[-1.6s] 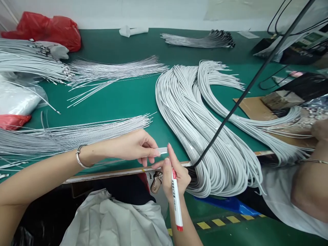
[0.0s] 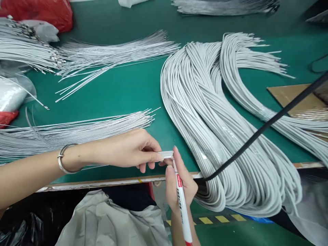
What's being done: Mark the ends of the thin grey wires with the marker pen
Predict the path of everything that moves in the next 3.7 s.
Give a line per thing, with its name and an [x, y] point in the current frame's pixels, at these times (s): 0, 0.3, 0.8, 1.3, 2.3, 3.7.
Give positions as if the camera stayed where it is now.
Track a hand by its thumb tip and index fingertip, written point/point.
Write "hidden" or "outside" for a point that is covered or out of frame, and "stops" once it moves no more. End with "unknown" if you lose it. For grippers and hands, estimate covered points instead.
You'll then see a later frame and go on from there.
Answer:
white marker pen with red ends: [182, 203] [182, 206] [183, 205] [204, 202] [190, 190] [203, 194]
small bunch of thin grey wires: [164, 155] [167, 158] [175, 158] [158, 160] stops
left hand: [167, 160]/[155, 170] [174, 168]/[160, 174] [180, 165]/[169, 173] [160, 165]/[152, 170] [160, 164]/[152, 171] [157, 164]/[154, 173]
right hand: [168, 167]/[176, 149] [167, 167]/[176, 150] [173, 167]/[184, 152] [183, 167]/[182, 168] [170, 161]/[167, 166] [177, 165]/[172, 170]

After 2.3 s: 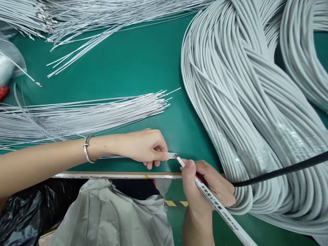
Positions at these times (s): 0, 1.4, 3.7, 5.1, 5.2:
white marker pen with red ends: [215, 203] [233, 210] [235, 232] [176, 175] [174, 173]
small bunch of thin grey wires: [169, 156] [168, 158] [125, 203] hidden hidden
left hand: [172, 161]/[160, 168] [169, 161]/[163, 170] [3, 199]/[26, 209] [106, 106]/[101, 111] [106, 108]/[101, 114]
right hand: [186, 159]/[181, 166] [195, 165]/[189, 171] [244, 215]/[199, 175] unknown

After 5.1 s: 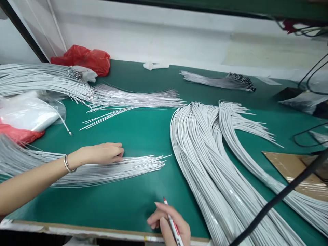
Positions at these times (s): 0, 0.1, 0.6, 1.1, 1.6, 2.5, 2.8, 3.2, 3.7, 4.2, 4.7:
white marker pen with red ends: [177, 235] [175, 234] outside outside outside outside outside outside outside outside outside
small bunch of thin grey wires: hidden hidden [120, 157] [119, 156] [151, 221] [169, 206] [179, 217] [180, 220] outside [93, 187] [160, 216]
left hand: [122, 159]/[117, 162] [123, 161]/[117, 164] [121, 161]/[113, 163] [118, 159]/[112, 165] [147, 228]/[141, 230] [166, 211]/[156, 216] [178, 221]/[160, 224] [178, 226]/[165, 230] outside unknown

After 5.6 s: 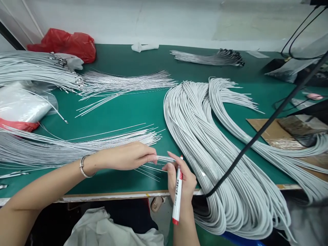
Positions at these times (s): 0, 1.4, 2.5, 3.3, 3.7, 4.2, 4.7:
white marker pen with red ends: [178, 191] [189, 205] [176, 203] [186, 194] [191, 193] [189, 189] [191, 190]
small bunch of thin grey wires: [158, 159] [161, 167] [163, 156] [163, 164] stops
left hand: [158, 159]/[148, 166] [163, 168]/[159, 175] [160, 159]/[161, 160] [161, 167]/[155, 172] [160, 168]/[159, 165] [162, 165]/[162, 172] [162, 164]/[161, 172]
right hand: [168, 164]/[167, 154] [166, 169]/[166, 176] [167, 167]/[171, 149] [166, 166]/[163, 174] [169, 161]/[160, 172] [167, 160]/[161, 170] [167, 160]/[165, 172]

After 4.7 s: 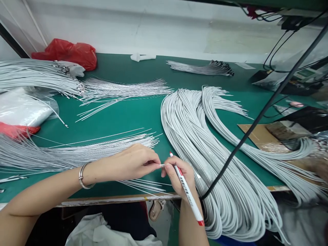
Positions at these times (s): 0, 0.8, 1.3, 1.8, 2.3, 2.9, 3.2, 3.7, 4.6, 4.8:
white marker pen with red ends: [187, 190] [185, 193] [186, 191] [179, 202] [179, 193] [184, 194] [185, 196] stops
small bunch of thin grey wires: [160, 166] [160, 167] [161, 166] [161, 158] [163, 162] [160, 166] stops
right hand: [164, 163]/[163, 173] [162, 167]/[163, 175] [165, 164]/[164, 172] [166, 166]/[172, 149] [162, 167]/[162, 162] [163, 163]/[164, 175] [163, 164]/[164, 177] [163, 164]/[167, 178] [163, 165]/[163, 177] [163, 166]/[163, 177]

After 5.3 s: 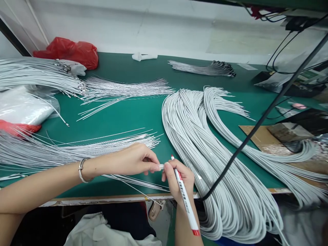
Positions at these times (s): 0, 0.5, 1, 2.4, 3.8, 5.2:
white marker pen with red ends: [185, 196] [178, 183] [191, 193] [188, 195] [188, 205] [189, 202]
small bunch of thin grey wires: [160, 167] [156, 152] [164, 162] [164, 167] [166, 169] [166, 172]
left hand: [163, 169]/[159, 175] [161, 148]/[157, 154] [167, 162]/[158, 171] [162, 168]/[164, 175] [168, 171]/[163, 176] [167, 173]/[163, 183]
right hand: [164, 163]/[165, 178] [163, 157]/[163, 166] [169, 161]/[168, 171] [167, 164]/[166, 171] [169, 170]/[168, 173] [169, 171]/[166, 171]

